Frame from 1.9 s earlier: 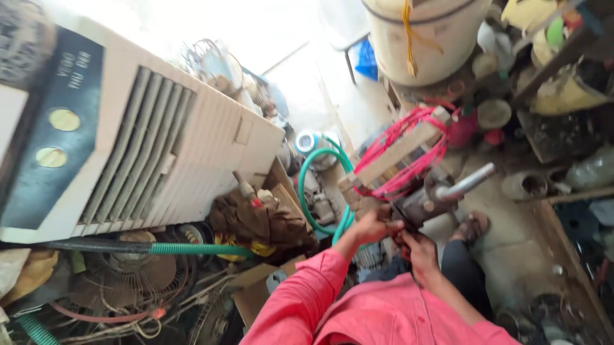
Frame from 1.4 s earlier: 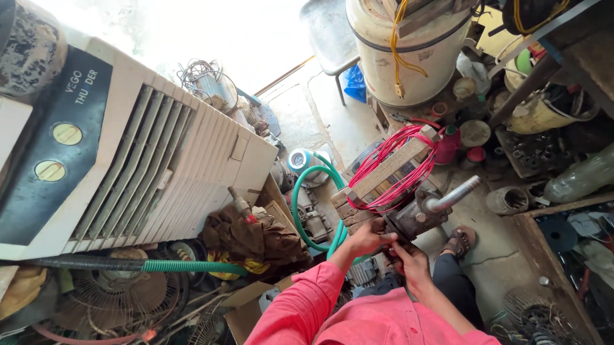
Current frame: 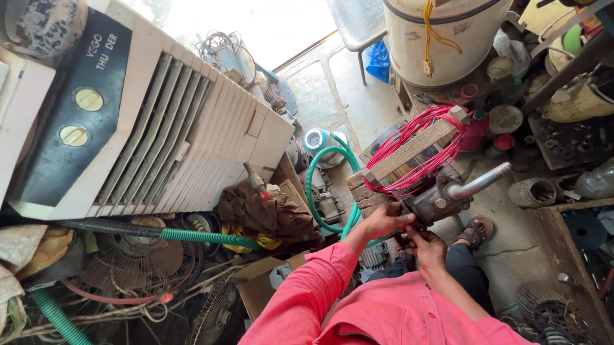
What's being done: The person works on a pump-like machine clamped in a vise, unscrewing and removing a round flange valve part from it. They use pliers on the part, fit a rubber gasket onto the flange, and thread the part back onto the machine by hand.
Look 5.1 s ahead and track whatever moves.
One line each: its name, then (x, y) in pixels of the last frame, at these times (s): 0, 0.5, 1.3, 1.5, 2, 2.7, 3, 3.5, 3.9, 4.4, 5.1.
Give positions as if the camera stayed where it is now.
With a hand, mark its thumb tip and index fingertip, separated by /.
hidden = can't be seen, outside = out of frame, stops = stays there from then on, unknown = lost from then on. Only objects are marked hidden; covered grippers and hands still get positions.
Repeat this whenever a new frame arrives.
coiled green hose with flange end: (309, 185) (309, 184) (312, 178) (313, 175) (314, 175) stops
right hand: (410, 225)/(409, 231) (410, 229)/(406, 232) (408, 236)/(404, 239) (405, 234)/(407, 245) (402, 233)/(404, 241) (402, 236)/(405, 246) (403, 234)/(405, 240) (405, 235)/(398, 238) (401, 236)/(400, 240) (403, 240)/(398, 238) (402, 237)/(402, 241)

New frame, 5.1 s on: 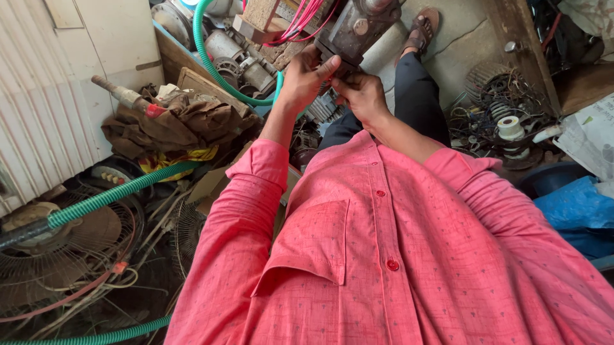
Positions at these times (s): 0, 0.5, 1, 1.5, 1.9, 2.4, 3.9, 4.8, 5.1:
coiled green hose with flange end: (200, 43) (197, 49) (202, 58) (204, 59) (203, 59) (203, 61) (200, 59) (196, 48) (196, 48)
left hand: (338, 59)/(337, 53) (342, 54)/(339, 50) (342, 43)/(338, 40) (342, 44)/(339, 42) (342, 44)/(339, 37) (340, 42)/(337, 40) (341, 46)/(338, 41) (345, 50)/(344, 46) (348, 50)/(345, 47)
right hand: (334, 80)/(336, 85) (341, 77)/(342, 85) (335, 62)/(340, 71) (339, 63)/(341, 73) (338, 64)/(340, 74) (338, 61)/(335, 72) (339, 66)/(340, 77) (343, 69)/(340, 80) (344, 72)/(343, 82)

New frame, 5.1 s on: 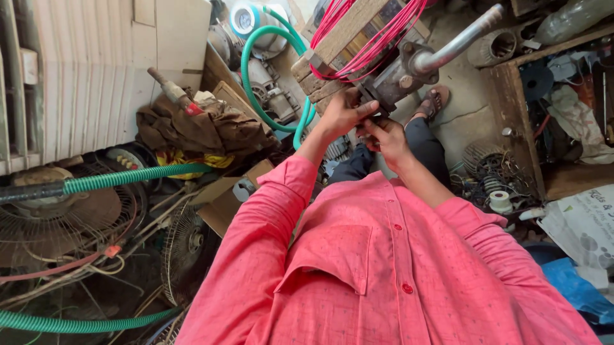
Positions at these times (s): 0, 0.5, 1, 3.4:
black oval flange valve with brass centre: hidden (366, 108) (346, 121) (367, 100)
long dark bolt: hidden hidden (363, 142) (453, 135)
coiled green hose with flange end: (245, 72) (245, 68) (245, 74) (282, 137)
left hand: (376, 104)/(373, 101) (368, 110)/(369, 105) (336, 126)/(348, 115) (378, 100)/(360, 84)
right hand: (367, 122)/(364, 130) (357, 129)/(356, 137) (357, 152)/(353, 152) (429, 132)/(431, 132)

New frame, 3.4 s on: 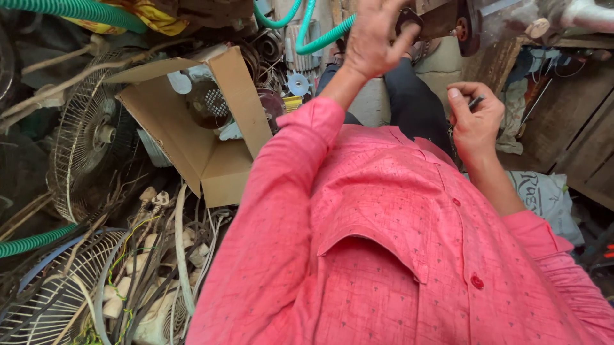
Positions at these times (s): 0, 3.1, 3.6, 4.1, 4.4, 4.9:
black oval flange valve with brass centre: (409, 21) (411, 42) (403, 58) (428, 90) (469, 121) (536, 101)
long dark bolt: (473, 103) hidden (444, 95) (487, 86) (533, 115) (527, 104)
coiled green hose with flange end: (273, 24) outside stops
left hand: (421, 27)/outside (403, 44)/(406, 49) (393, 84)/(391, 66) (415, 109)/(416, 81) (447, 131)/(478, 111) (513, 133)/(556, 77)

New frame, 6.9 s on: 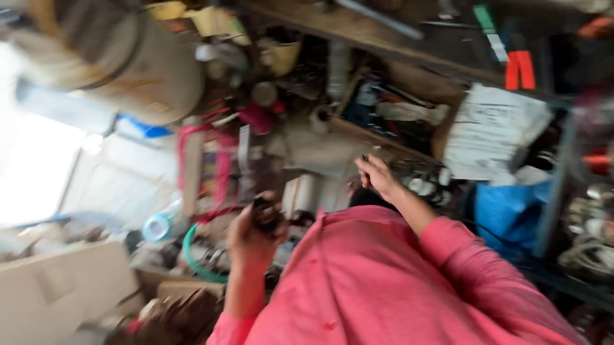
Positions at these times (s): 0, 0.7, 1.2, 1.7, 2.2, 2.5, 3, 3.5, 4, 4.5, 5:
black oval flange valve with brass centre: (266, 215) (324, 180) (333, 188) (315, 230) (269, 200) (289, 213) (257, 216) (255, 174) (293, 165) (277, 129) (302, 116)
pliers with red and white handles: hidden (248, 84) hidden hidden hidden (154, 107) (170, 107) (209, 162) (208, 220) (273, 174) (281, 95)
long dark bolt: (365, 160) (442, 11) hidden hidden hidden hidden hidden hidden (438, 21) stops
left hand: (247, 208)/(268, 195) (301, 175)/(325, 164) (310, 189)/(328, 173) (294, 238)/(304, 216) (248, 208)/(263, 191) (272, 231)/(288, 203) (242, 246)/(251, 207) (214, 193)/(253, 154) (253, 169)/(300, 142) (305, 133)/(258, 111) (291, 105)/(288, 101)
right hand: (358, 158)/(356, 162) (438, 33)/(447, 25) outside outside (290, 113)/(286, 107) (218, 119)/(205, 110) (221, 117)/(217, 115) (315, 107)/(290, 110) (325, 131)/(298, 137) (338, 186)/(313, 169) (322, 118)/(304, 103)

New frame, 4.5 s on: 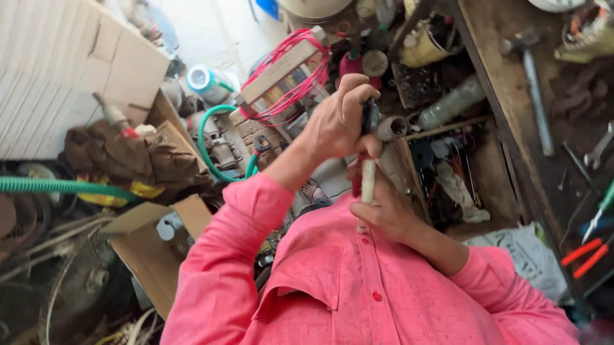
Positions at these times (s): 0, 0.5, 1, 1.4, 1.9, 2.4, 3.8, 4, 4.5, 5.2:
black oval flange valve with brass centre: (369, 117) (394, 124) (343, 100) (337, 89) (343, 122) (350, 131) (345, 170) (342, 165) (354, 154) (353, 145)
pliers with red and white handles: (366, 178) (433, 117) (402, 126) (366, 139) (339, 146) (361, 167) hidden hidden hidden (415, 240)
left hand: (387, 143)/(371, 88) (397, 108)/(396, 101) (328, 101)/(343, 77) (340, 102)/(345, 81) (362, 131)/(354, 110) (358, 154)/(353, 108) (349, 171)/(341, 139) (348, 173)/(335, 132) (349, 173)/(351, 127) (363, 168)/(356, 121)
right hand: (359, 199)/(356, 168) (401, 138)/(405, 114) (377, 175)/(378, 153) (363, 162)/(368, 139) (355, 141)/(360, 129) (362, 143)/(365, 128) (373, 168)/(391, 160) (373, 169)/(386, 151) (368, 158)/(368, 137) (372, 148)/(374, 134)

